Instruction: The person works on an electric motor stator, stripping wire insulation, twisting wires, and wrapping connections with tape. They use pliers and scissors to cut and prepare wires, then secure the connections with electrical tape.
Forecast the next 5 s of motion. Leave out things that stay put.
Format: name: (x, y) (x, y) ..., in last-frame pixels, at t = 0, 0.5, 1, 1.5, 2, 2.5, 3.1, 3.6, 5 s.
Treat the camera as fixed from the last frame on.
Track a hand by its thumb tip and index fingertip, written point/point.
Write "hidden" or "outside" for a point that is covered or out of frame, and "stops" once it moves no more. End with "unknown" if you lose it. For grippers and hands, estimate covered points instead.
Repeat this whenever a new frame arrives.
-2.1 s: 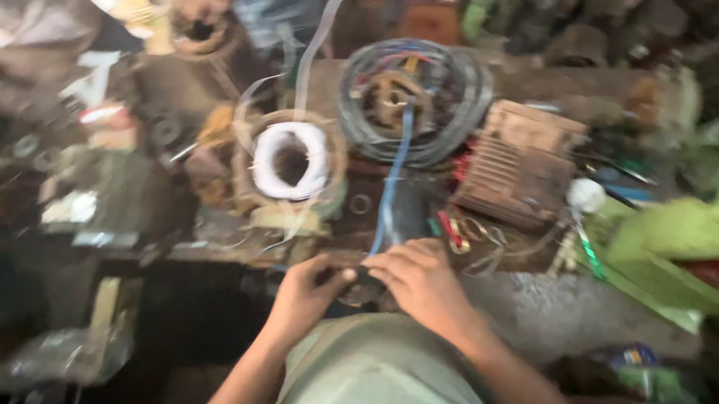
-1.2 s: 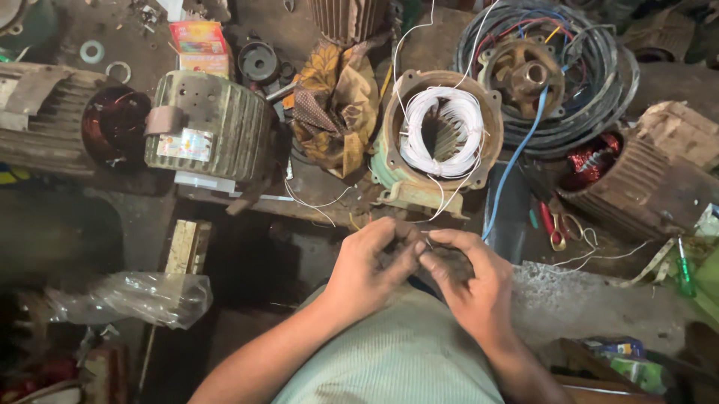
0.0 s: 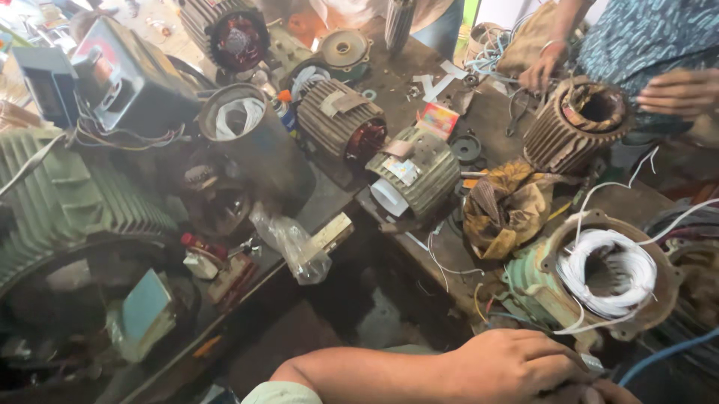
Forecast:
black rubber tape strip: (586, 400) outside outside (612, 402) (532, 375) (533, 373) (527, 351) (546, 331) (531, 302)
blue cable: (663, 353) (663, 353) (663, 353) (663, 353) (634, 366) (634, 371) (639, 362) (640, 359) (643, 351)
white stator lead wires: (581, 325) (581, 325) (581, 325) (573, 306) (566, 320) (568, 322) (578, 322) (589, 315) hidden
left hand: (574, 398)/(571, 376) outside (565, 361)/(580, 325) (570, 314)/(561, 300) (525, 349)/(522, 333) (523, 346)/(522, 335) (522, 338)/(527, 329) (526, 347)/(528, 330) (537, 361)/(553, 331)
right hand: (585, 364)/(582, 361) outside outside (609, 395)/(604, 384) (525, 348)/(522, 344) (529, 347)/(520, 345) (540, 351)/(540, 352) (570, 331)/(573, 317) (540, 318)/(549, 316)

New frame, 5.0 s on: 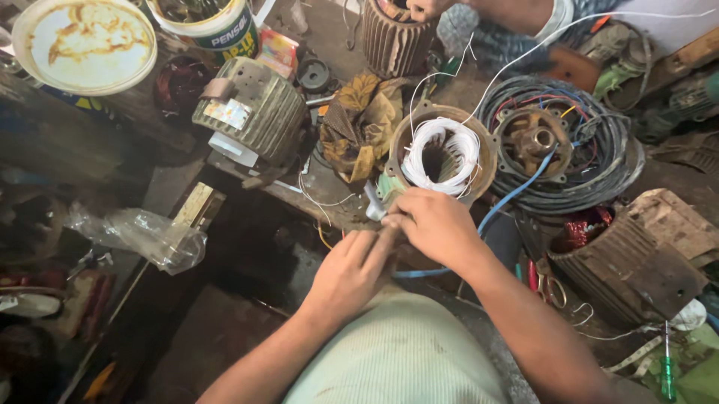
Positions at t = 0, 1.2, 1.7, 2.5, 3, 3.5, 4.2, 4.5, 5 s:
black rubber tape strip: (377, 209) (399, 232) (373, 230) (356, 228) (355, 234) (383, 221) (391, 237) (411, 248) (393, 216)
blue cable: (490, 215) (476, 257) (474, 234) (467, 212) (464, 214) (490, 205) (490, 224) (488, 218) (483, 212)
white stator lead wires: hidden (430, 216) (408, 218) (396, 229) (396, 230) (425, 211) (430, 212) hidden hidden
left hand: (389, 260)/(392, 229) (386, 254)/(392, 234) (358, 249)/(365, 234) (355, 233)/(357, 222) (357, 237)/(358, 225) (374, 238)/(377, 220) (378, 242)/(389, 239) (389, 263)/(380, 241) (392, 248)/(390, 231)
right hand: (387, 220)/(396, 215) (525, 199)/(525, 195) (642, 94)/(622, 102) (626, 85)/(614, 91) (700, 57)/(629, 82) outside/(716, 81) (407, 245)/(402, 243) (414, 239)/(407, 229) (407, 213)/(399, 201)

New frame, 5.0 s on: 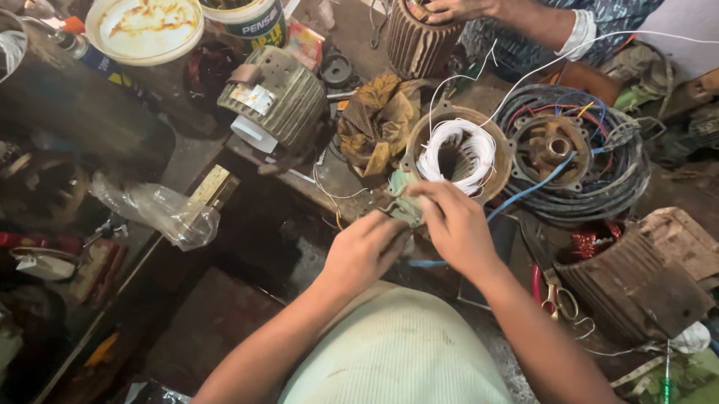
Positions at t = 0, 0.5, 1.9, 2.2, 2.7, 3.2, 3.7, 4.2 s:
black rubber tape strip: (407, 208) (409, 218) (410, 231) (406, 204) (416, 227) (404, 202) (414, 221) (405, 201)
blue cable: (494, 213) (499, 216) (500, 218) (501, 214) (498, 217) (499, 208) (501, 219) (508, 203)
right hand: (421, 206)/(414, 194) (416, 224)/(413, 212) (421, 236)/(414, 219) (417, 211)/(414, 197) (427, 229)/(421, 209) (407, 192)/(412, 183) (425, 233)/(420, 224) (407, 194)/(408, 188)

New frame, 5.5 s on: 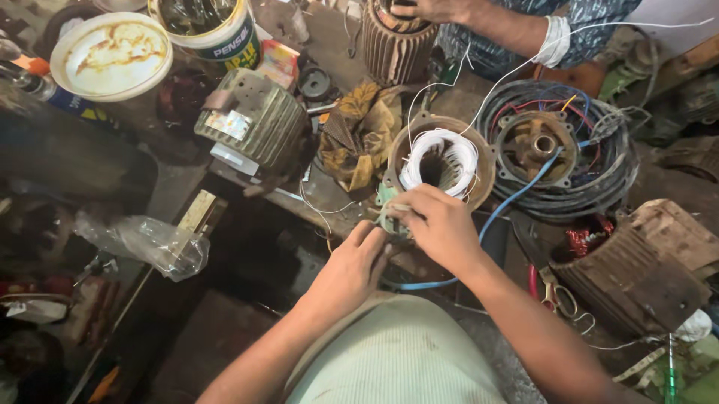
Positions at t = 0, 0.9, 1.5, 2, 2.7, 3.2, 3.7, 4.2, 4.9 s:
black rubber tape strip: (392, 218) (395, 229) (404, 258) (390, 204) (394, 212) (402, 249) (397, 220) (405, 243) (393, 207)
white stator lead wires: hidden hidden (430, 217) hidden hidden hidden hidden (417, 223) (418, 230)
left hand: (389, 253)/(385, 240) (395, 258)/(387, 242) (391, 239)/(400, 238) (395, 261)/(399, 230) (395, 252)/(395, 231) (396, 242)/(398, 240) (395, 255)/(394, 232) (400, 239)/(400, 232) (402, 252)/(404, 231)
right hand: (398, 216)/(397, 207) (401, 220)/(394, 212) (409, 253)/(405, 248) (395, 209)/(400, 201) (405, 210)/(397, 203) (411, 243)/(408, 224) (411, 214)/(401, 207) (418, 228)/(420, 201) (406, 196)/(405, 193)

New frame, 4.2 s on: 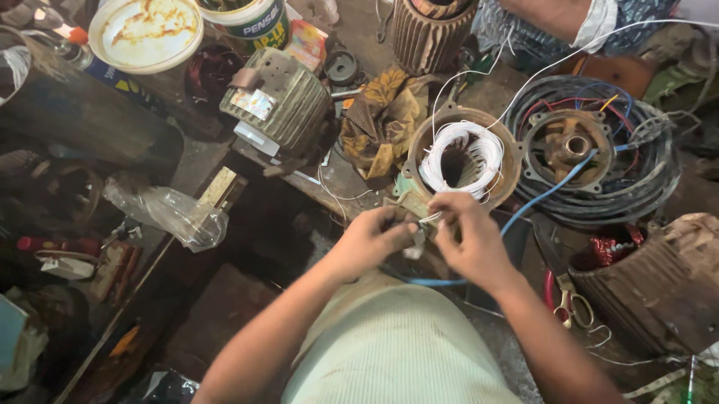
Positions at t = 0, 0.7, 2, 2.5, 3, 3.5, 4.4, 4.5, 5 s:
black rubber tape strip: (418, 236) (409, 199) (432, 215) (420, 221) (439, 210) (424, 225) (425, 222) (423, 221) (435, 213)
blue cable: (509, 222) (516, 213) (521, 215) (505, 228) (531, 207) (513, 222) (515, 229) (514, 233) (517, 219)
left hand: (414, 231)/(415, 225) (414, 245)/(418, 224) (411, 241)/(419, 211) (419, 229)/(413, 215) (415, 244)/(413, 225) (413, 227)/(422, 227) (416, 221)/(422, 224) (414, 220)/(422, 221) (423, 238)/(430, 216)
right hand: (433, 222)/(437, 194) (424, 188)/(423, 185) (437, 212)/(441, 204) (433, 229)/(430, 211) (453, 200)/(454, 191) (432, 235)/(434, 216) (435, 236)/(438, 219) (433, 233)/(435, 220) (443, 216)/(447, 204)

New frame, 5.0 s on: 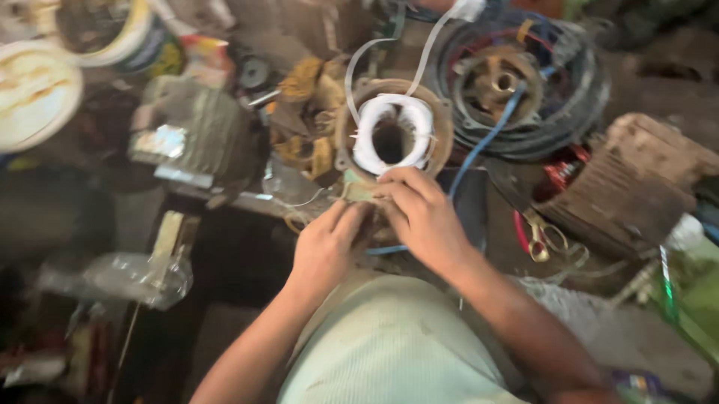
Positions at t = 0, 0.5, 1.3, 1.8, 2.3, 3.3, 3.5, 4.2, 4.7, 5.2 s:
black rubber tape strip: (374, 202) (377, 217) hidden hidden hidden hidden hidden hidden hidden hidden
small roll of black electrical tape: hidden hidden hidden (444, 221) (395, 271) (370, 264) (367, 265) (369, 274) (345, 247) (337, 236)
blue cable: (456, 182) (453, 173) (463, 168) (449, 191) (434, 221) (437, 223) (438, 225) (442, 224) (456, 216) (456, 208)
white stator lead wires: hidden (389, 197) (391, 208) (388, 207) (381, 213) (382, 215) (382, 216) (385, 218) (389, 210) (390, 207)
left hand: (373, 229)/(372, 205) (374, 209)/(363, 207) (358, 254)/(342, 233) (364, 276)/(363, 265) (378, 284)/(370, 271) (353, 278)/(346, 259) (354, 279)/(350, 261) (347, 270)/(339, 266) (357, 256)/(349, 265) (354, 244)/(351, 248)
right hand: (381, 203)/(381, 190) (384, 217)/(378, 225) (424, 204)/(428, 189) (456, 229)/(447, 213) (403, 292)/(403, 278) (384, 271)/(388, 267) (382, 273)/(382, 265) (382, 273)/(376, 243) (374, 260)/(381, 249) (381, 248)/(389, 235)

